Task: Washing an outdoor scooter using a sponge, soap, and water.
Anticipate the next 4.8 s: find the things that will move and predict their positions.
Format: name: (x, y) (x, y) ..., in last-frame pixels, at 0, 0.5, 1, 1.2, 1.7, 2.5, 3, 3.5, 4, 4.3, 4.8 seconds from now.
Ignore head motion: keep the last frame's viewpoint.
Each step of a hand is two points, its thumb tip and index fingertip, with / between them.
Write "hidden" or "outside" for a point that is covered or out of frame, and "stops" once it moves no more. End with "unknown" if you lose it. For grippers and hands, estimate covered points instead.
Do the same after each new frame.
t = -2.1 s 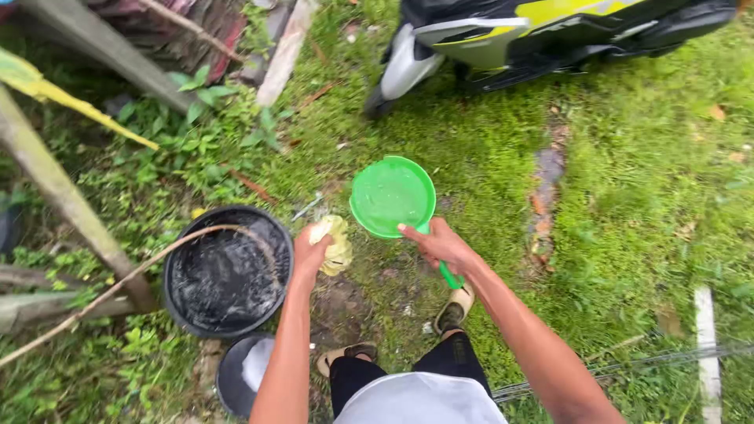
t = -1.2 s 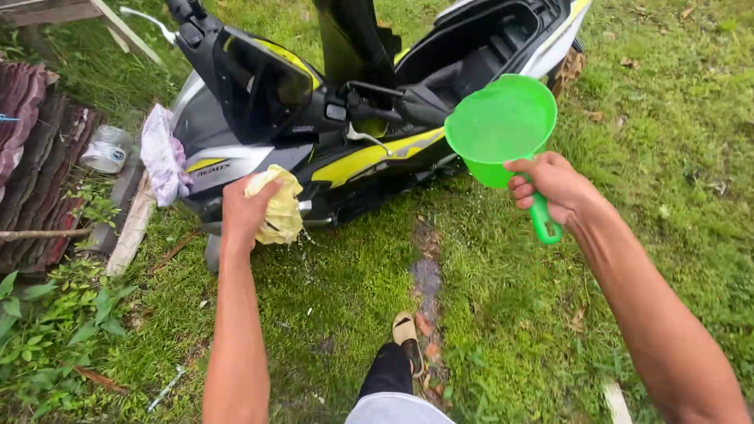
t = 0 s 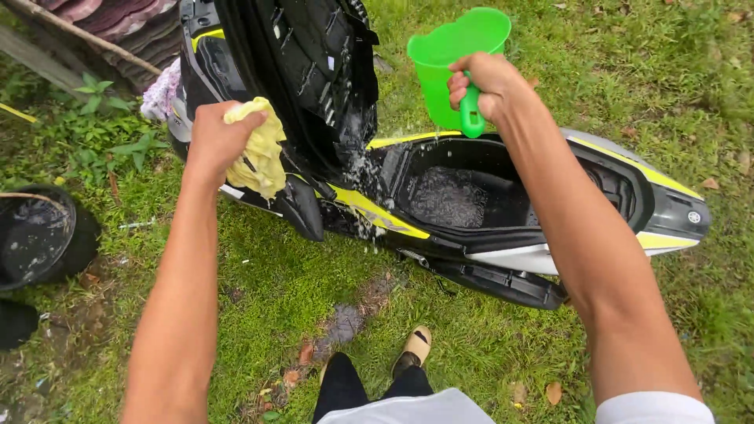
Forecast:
green plastic water dipper: (457, 68) (433, 21) outside outside outside (346, 5) (363, 37) (402, 71) (415, 86) (403, 119) (390, 187)
yellow washing cloth: (257, 147) (261, 123) (220, 136) (217, 149) (276, 147) (290, 197) (314, 210) (318, 216) (331, 227) (331, 246) (324, 285)
left hand: (265, 112)/(260, 126) (268, 78)/(255, 81) (226, 96)/(222, 113) (219, 103)/(215, 122) (261, 106)/(263, 119) (285, 164)/(271, 165) (312, 177)/(297, 178) (313, 187)/(304, 190) (327, 202)/(315, 203) (330, 221)/(321, 222) (322, 269)/(315, 263)

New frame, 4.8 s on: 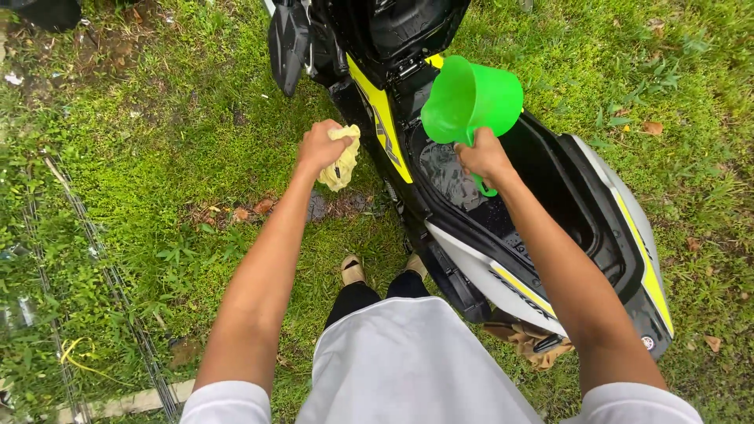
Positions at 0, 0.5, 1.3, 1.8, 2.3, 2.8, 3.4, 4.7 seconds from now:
green plastic water dipper: (472, 104) (457, 106) hidden hidden hidden (587, 157) (644, 199) (323, 212)
yellow washing cloth: (341, 159) (334, 159) outside outside (322, 72) (387, 123) (412, 152) (203, 259)
left hand: (350, 142)/(344, 131) (344, 142)/(338, 132) outside outside (345, 42)/(335, 27) (414, 107)/(411, 95) (435, 137)/(432, 127) (197, 243)/(195, 233)
right hand: (459, 147)/(462, 160) (436, 146)/(444, 149) unknown

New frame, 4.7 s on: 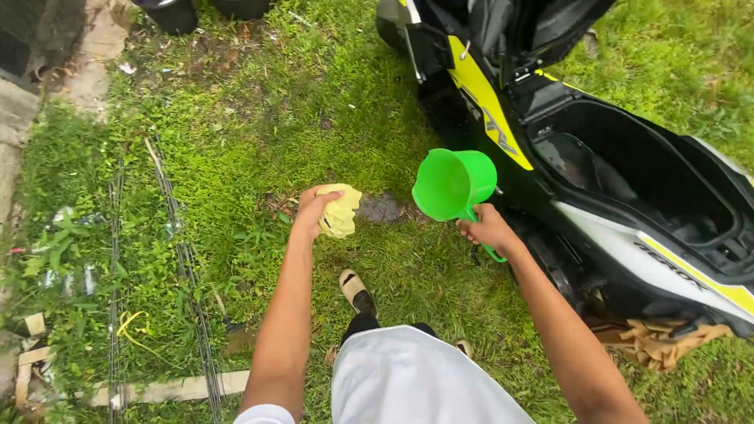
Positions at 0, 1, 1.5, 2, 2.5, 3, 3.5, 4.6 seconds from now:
green plastic water dipper: (455, 185) (275, 12) outside outside outside outside outside (267, 1)
yellow washing cloth: (338, 210) (135, 93) outside outside outside outside outside outside
left hand: (341, 193)/(332, 187) (128, 75)/(123, 76) outside outside outside outside outside outside
right hand: (459, 224)/(463, 229) (281, 43)/(283, 45) outside outside outside outside outside outside/(245, 4)

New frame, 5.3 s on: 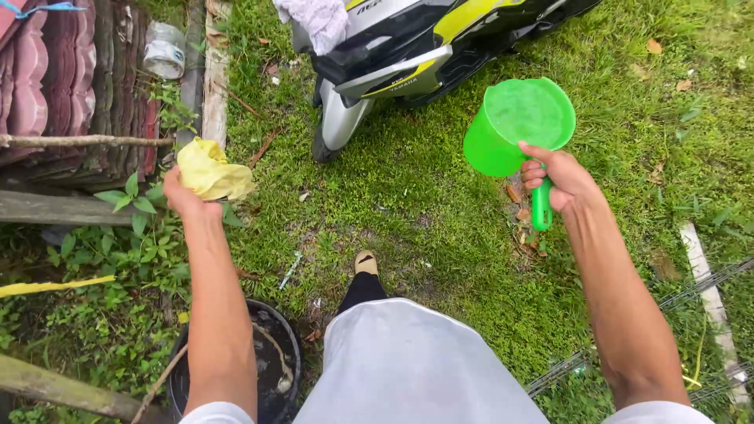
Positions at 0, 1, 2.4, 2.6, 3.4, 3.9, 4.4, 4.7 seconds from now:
green plastic water dipper: (520, 127) outside outside outside outside outside outside outside
yellow washing cloth: (213, 171) outside outside outside outside outside outside outside
left hand: (181, 164)/(189, 166) outside outside outside outside outside outside outside
right hand: (521, 148)/(517, 156) outside outside outside outside outside outside outside

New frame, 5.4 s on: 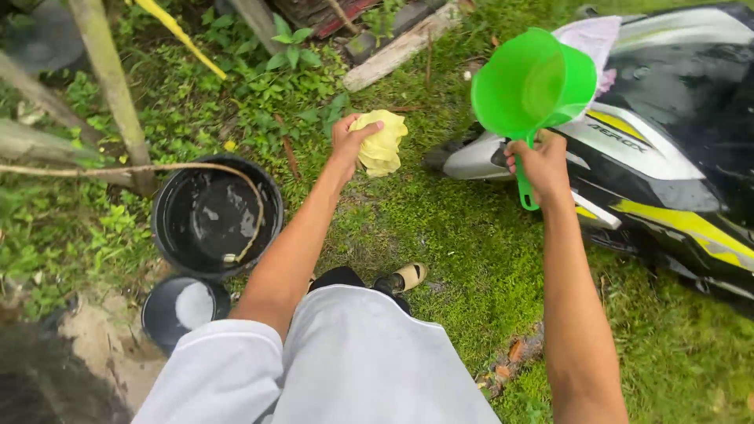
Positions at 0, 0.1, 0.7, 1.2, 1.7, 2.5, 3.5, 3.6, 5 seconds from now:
green plastic water dipper: (533, 85) (472, 106) (284, 215) (296, 220) (303, 211) (639, 246) outside outside outside
yellow washing cloth: (381, 143) (342, 167) (224, 279) (240, 276) (250, 238) (584, 168) (735, 175) (735, 171) outside
left hand: (383, 126)/(375, 120) (342, 149)/(335, 146) (215, 273)/(212, 277) (235, 270)/(233, 277) (251, 233)/(243, 232) (600, 162)/(589, 146) outside outside/(753, 156) outside
right hand: (511, 147)/(512, 145) (458, 158)/(459, 156) (284, 236)/(291, 232) (292, 242)/(301, 238) (299, 231)/(306, 239) (625, 246)/(613, 246) outside outside outside

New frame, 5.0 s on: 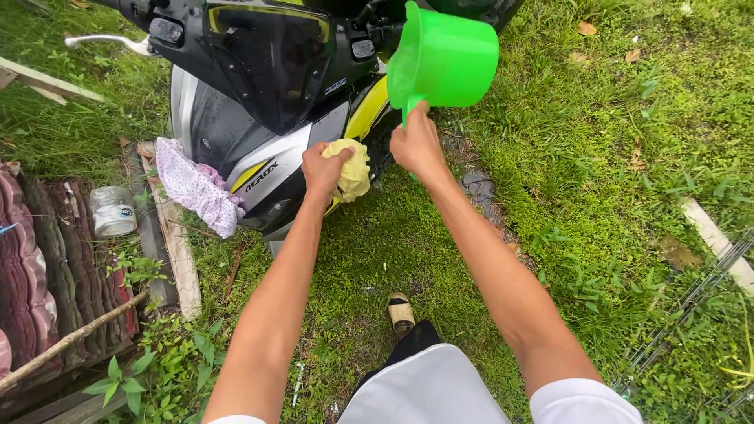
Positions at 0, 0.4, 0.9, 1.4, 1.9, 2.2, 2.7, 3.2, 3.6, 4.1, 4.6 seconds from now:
green plastic water dipper: (443, 59) (409, 68) (360, 137) (259, 214) (249, 385) outside outside outside stops
yellow washing cloth: (350, 168) (322, 174) (277, 222) (234, 316) outside outside outside outside outside outside outside
left hand: (349, 150)/(341, 152) (322, 156)/(311, 162) (269, 204)/(260, 207) (220, 303)/(214, 306) outside outside outside outside outside outside outside
right hand: (400, 138)/(423, 108) (389, 116)/(414, 99) (363, 210)/(376, 172) (302, 269)/(309, 229) (295, 384)/(298, 371) outside outside outside outside outside outside

